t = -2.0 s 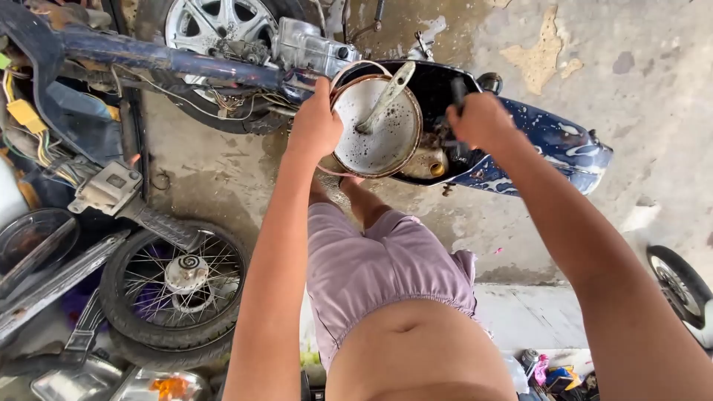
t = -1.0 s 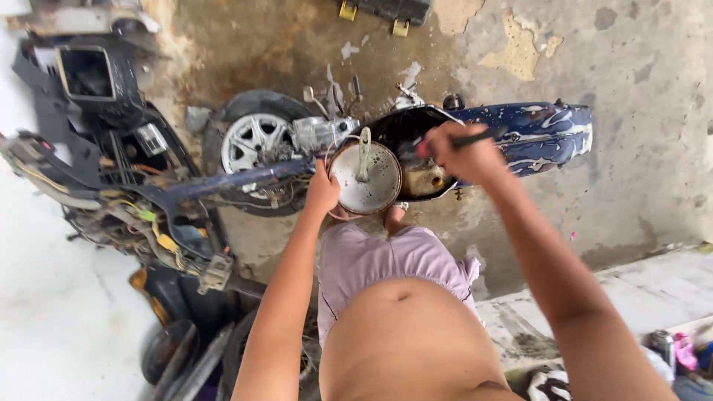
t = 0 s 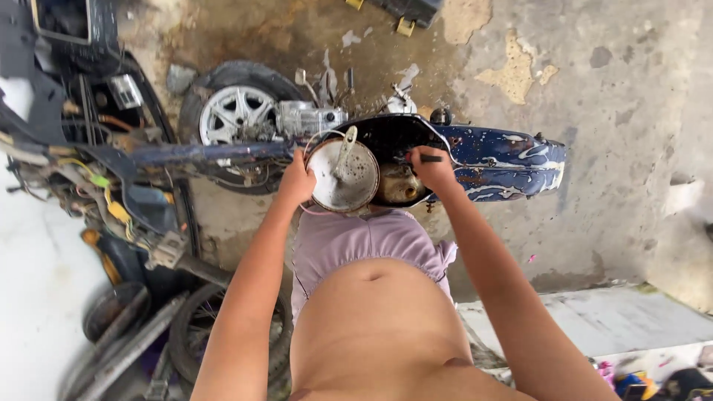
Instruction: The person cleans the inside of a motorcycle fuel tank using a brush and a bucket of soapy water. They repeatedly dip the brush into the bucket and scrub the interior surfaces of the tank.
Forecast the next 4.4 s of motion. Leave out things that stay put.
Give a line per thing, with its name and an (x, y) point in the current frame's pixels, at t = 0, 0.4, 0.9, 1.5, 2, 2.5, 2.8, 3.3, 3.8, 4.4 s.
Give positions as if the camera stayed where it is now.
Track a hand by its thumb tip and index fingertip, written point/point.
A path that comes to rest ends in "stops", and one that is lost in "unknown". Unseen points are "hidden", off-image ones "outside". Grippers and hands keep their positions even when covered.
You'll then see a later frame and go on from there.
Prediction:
small round bucket with rusty rim: (342, 175) (350, 168) (350, 169) (352, 167) (352, 165) (352, 165) (351, 167) (348, 170) (349, 168) (353, 164)
black-handled brush with red collar: (419, 158) (439, 163) (435, 163) (425, 153) (427, 148) (427, 149) (429, 144) (409, 165) (437, 157) (424, 155)
right hand: (415, 151)/(414, 152) (432, 152)/(430, 172) (426, 157)/(429, 177) (423, 158)/(433, 170) (411, 152)/(421, 165) (424, 161)/(436, 171) (421, 150)/(430, 161) (403, 160)/(391, 161) (425, 154)/(430, 168) (411, 152)/(421, 169)

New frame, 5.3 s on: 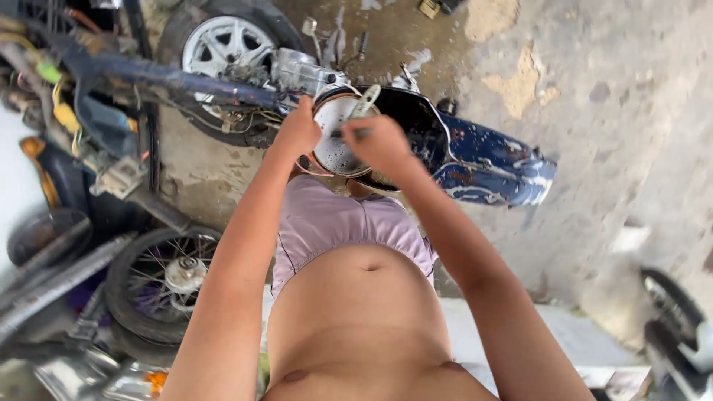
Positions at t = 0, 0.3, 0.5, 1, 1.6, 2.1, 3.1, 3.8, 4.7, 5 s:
black-handled brush with red collar: (356, 133) (454, 138) (440, 177) (415, 205) (425, 203) (418, 199) (410, 198) (372, 205) (381, 200) (417, 207)
right hand: (343, 128)/(340, 129) (446, 123)/(429, 125) (436, 164)/(426, 168) (420, 191)/(404, 192) (435, 189)/(427, 182) (428, 194)/(423, 184) (421, 190)/(416, 180) (382, 194)/(374, 193) (385, 186)/(376, 189) (414, 197)/(412, 191)

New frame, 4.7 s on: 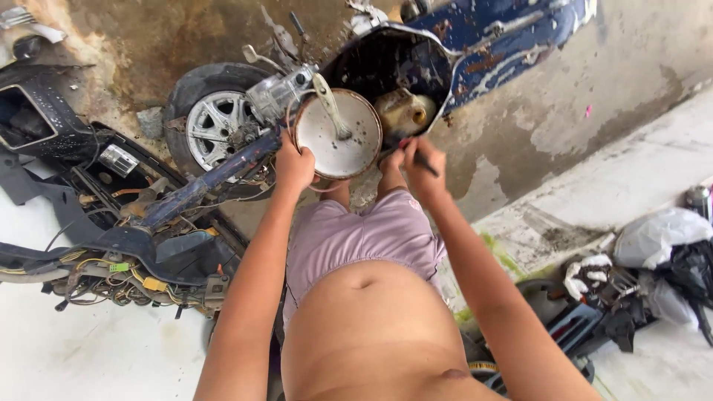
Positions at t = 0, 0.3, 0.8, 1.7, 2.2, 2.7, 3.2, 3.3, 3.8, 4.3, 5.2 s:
black-handled brush with red collar: (416, 155) (453, 136) (459, 139) (422, 85) (421, 53) (441, 41) (408, 84) (397, 91) (423, 75) (449, 89) (445, 77)
right hand: (410, 140)/(403, 149) (443, 128)/(438, 125) (456, 128)/(448, 128) (407, 84)/(411, 95) (399, 54)/(394, 65) (424, 42)/(423, 55) (401, 81)/(400, 91) (384, 92)/(392, 111) (411, 81)/(413, 89) (443, 84)/(445, 97) (436, 84)/(444, 100)

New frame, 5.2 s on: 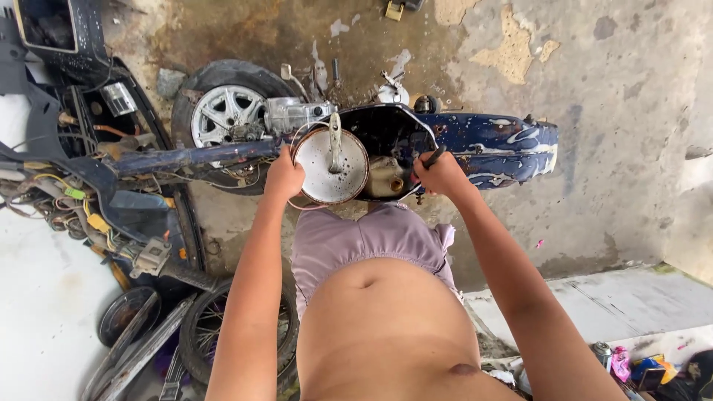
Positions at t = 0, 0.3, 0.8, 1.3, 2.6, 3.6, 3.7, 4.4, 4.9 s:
small round bucket with rusty rim: (331, 165) (330, 168) (331, 164) (328, 168) (311, 177) (315, 176) stops
black-handled brush with red collar: (428, 163) (430, 175) (366, 171) (325, 151) (382, 156) (379, 133) (373, 141) (382, 137) (383, 130)
left hand: (296, 165)/(292, 154) (297, 167)/(293, 154) (298, 164)/(292, 150) (302, 165)/(297, 152) (278, 185)/(280, 173) (281, 182)/(280, 172) stops
right hand: (419, 165)/(420, 179) (422, 169)/(413, 174) (349, 173)/(353, 167) (317, 149)/(316, 150) (372, 161)/(370, 164) (372, 138)/(373, 139) (367, 143)/(368, 147) (379, 147)/(380, 154) (383, 146)/(393, 149)

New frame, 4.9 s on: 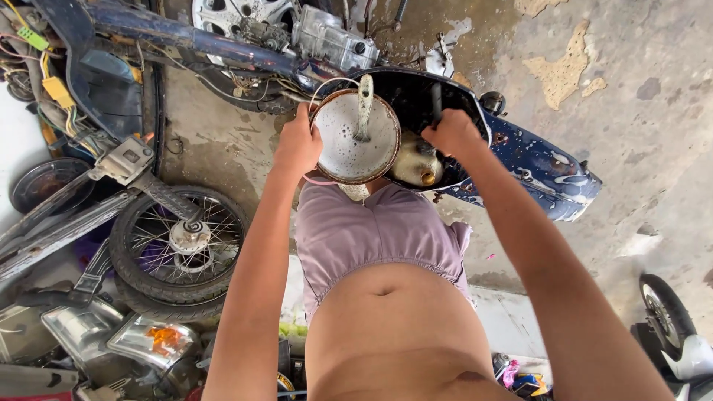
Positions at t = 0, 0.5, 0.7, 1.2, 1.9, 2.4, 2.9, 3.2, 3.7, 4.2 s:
black-handled brush with red collar: (436, 114) (407, 116) (411, 115) (415, 104) (445, 109) (387, 139) (441, 118) (445, 113) (438, 108) (421, 103)
left hand: (311, 127)/(314, 110) (316, 130)/(318, 114) (318, 129)/(318, 114) (322, 133)/(319, 114) (320, 133)/(317, 117) (319, 128)/(312, 111) (320, 129)/(311, 107) (329, 138)/(318, 111) (327, 132)/(318, 104) (326, 130)/(318, 103)
right hand: (428, 131)/(436, 138) (411, 130)/(428, 136) (414, 141)/(430, 151) (416, 125)/(433, 133) (435, 130)/(451, 149) (361, 145)/(369, 157) (434, 128)/(441, 141) (427, 125)/(433, 141) (419, 120)/(422, 133) (418, 134)/(435, 145)

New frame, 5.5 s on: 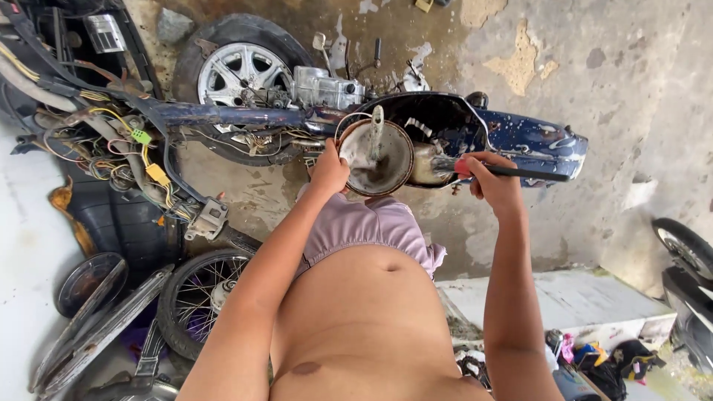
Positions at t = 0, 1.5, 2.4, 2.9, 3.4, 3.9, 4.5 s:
black-handled brush with red collar: (490, 169) (411, 138) (424, 140) (414, 135) (415, 131) (420, 143) (431, 140)
left hand: (345, 160)/(339, 147) (332, 173)/(319, 154) (333, 176)/(318, 148) (331, 177)/(315, 149) (339, 174)/(320, 148) stops
right hand: (468, 158)/(463, 154) (407, 170)/(409, 166) (414, 162)/(412, 160) (403, 164)/(400, 165) (402, 161)/(402, 160) (408, 155)/(412, 153) (417, 156)/(418, 160)

